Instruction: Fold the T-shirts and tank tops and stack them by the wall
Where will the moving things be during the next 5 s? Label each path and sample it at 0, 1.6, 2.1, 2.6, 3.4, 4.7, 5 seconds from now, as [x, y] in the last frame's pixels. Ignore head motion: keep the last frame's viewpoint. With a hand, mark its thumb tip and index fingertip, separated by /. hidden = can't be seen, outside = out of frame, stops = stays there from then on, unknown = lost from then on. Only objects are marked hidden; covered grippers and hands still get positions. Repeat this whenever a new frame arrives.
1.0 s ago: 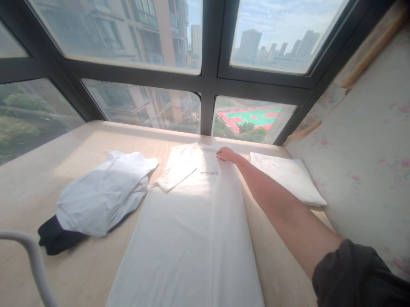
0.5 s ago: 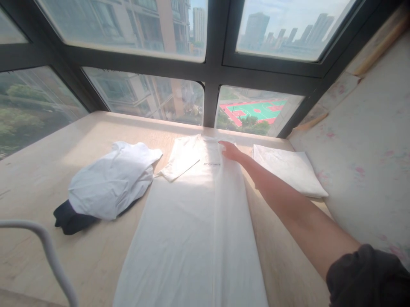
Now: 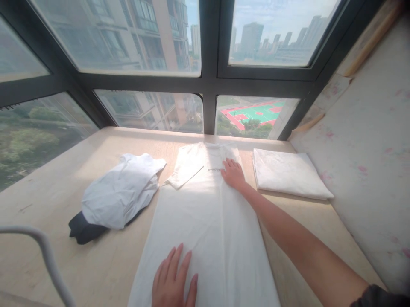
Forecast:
white T-shirt with small chest print: [202, 217] [202, 220] [229, 226] [227, 230] [234, 237] [235, 239] [237, 236]
right hand: [223, 170]/[224, 163] [190, 150]/[188, 147] [221, 161]/[217, 155] [279, 284]/[268, 272] outside outside outside

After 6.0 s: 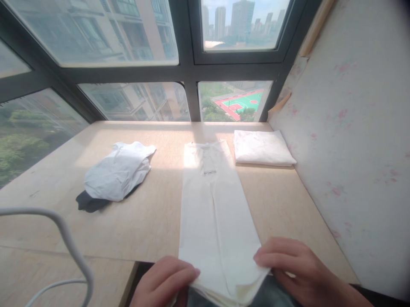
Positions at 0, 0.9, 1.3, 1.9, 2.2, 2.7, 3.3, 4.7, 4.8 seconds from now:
white T-shirt with small chest print: [215, 217] [214, 192] [214, 198] [216, 216] [217, 210] [213, 203] [214, 202] [219, 235] [219, 235]
left hand: [189, 281]/[197, 272] [203, 194]/[205, 180] [210, 204]/[211, 189] [213, 237]/[218, 216] [212, 219]/[215, 201] [203, 269]/[206, 251] [190, 267]/[197, 255] unknown
right hand: [270, 260]/[255, 263] [223, 190]/[217, 180] [219, 201]/[214, 187] [228, 233]/[220, 215] [224, 215]/[218, 200] [250, 252]/[240, 243] [256, 242]/[248, 241] [291, 268]/[281, 268] [282, 249]/[275, 250]

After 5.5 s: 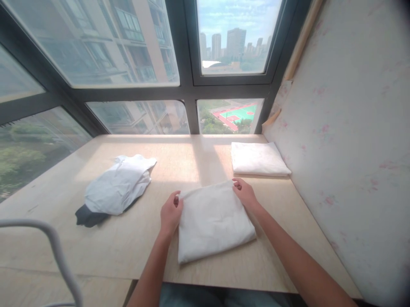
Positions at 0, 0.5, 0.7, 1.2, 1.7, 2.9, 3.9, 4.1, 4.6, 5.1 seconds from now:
white T-shirt with small chest print: [213, 222] [212, 221] [212, 221] [221, 235] [220, 240] [254, 154] [259, 158] stops
white tank top with black slogan: [120, 183] [120, 183] [120, 183] [120, 183] [120, 183] [120, 183] [120, 183] [117, 184] [120, 181] [186, 211]
left hand: [181, 200]/[180, 193] [192, 205]/[188, 192] [200, 212]/[195, 198] [202, 223]/[196, 207] [195, 236]/[196, 235] [236, 154]/[231, 151] [155, 188]/[150, 182] [133, 190]/[114, 192] [113, 158]/[113, 164] [148, 174]/[149, 177]
right hand: [233, 185]/[231, 180] [227, 198]/[223, 187] [223, 207]/[222, 195] [241, 218]/[241, 203] [250, 229]/[248, 225] [278, 158]/[281, 154] [230, 204]/[225, 194] stops

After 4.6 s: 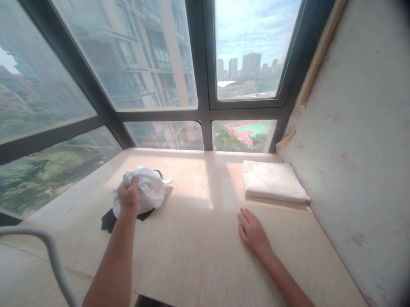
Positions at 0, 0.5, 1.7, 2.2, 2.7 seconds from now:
white tank top with black slogan: [142, 191] [196, 228] [200, 225] [201, 241] [211, 255]
left hand: [141, 173]/[140, 177] [166, 188]/[167, 190] [210, 259]/[209, 257] [217, 272]/[219, 269] [163, 269]/[169, 263]
right hand: [242, 225]/[237, 215] [241, 225]/[237, 217] [221, 264]/[217, 266] [223, 258]/[215, 248] [239, 217]/[231, 212]

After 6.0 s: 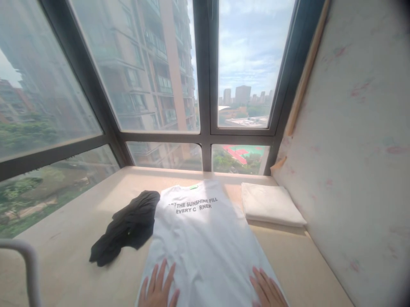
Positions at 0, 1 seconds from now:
left hand: [173, 286]/[176, 265] outside/[156, 289]
right hand: [256, 297]/[250, 279] outside

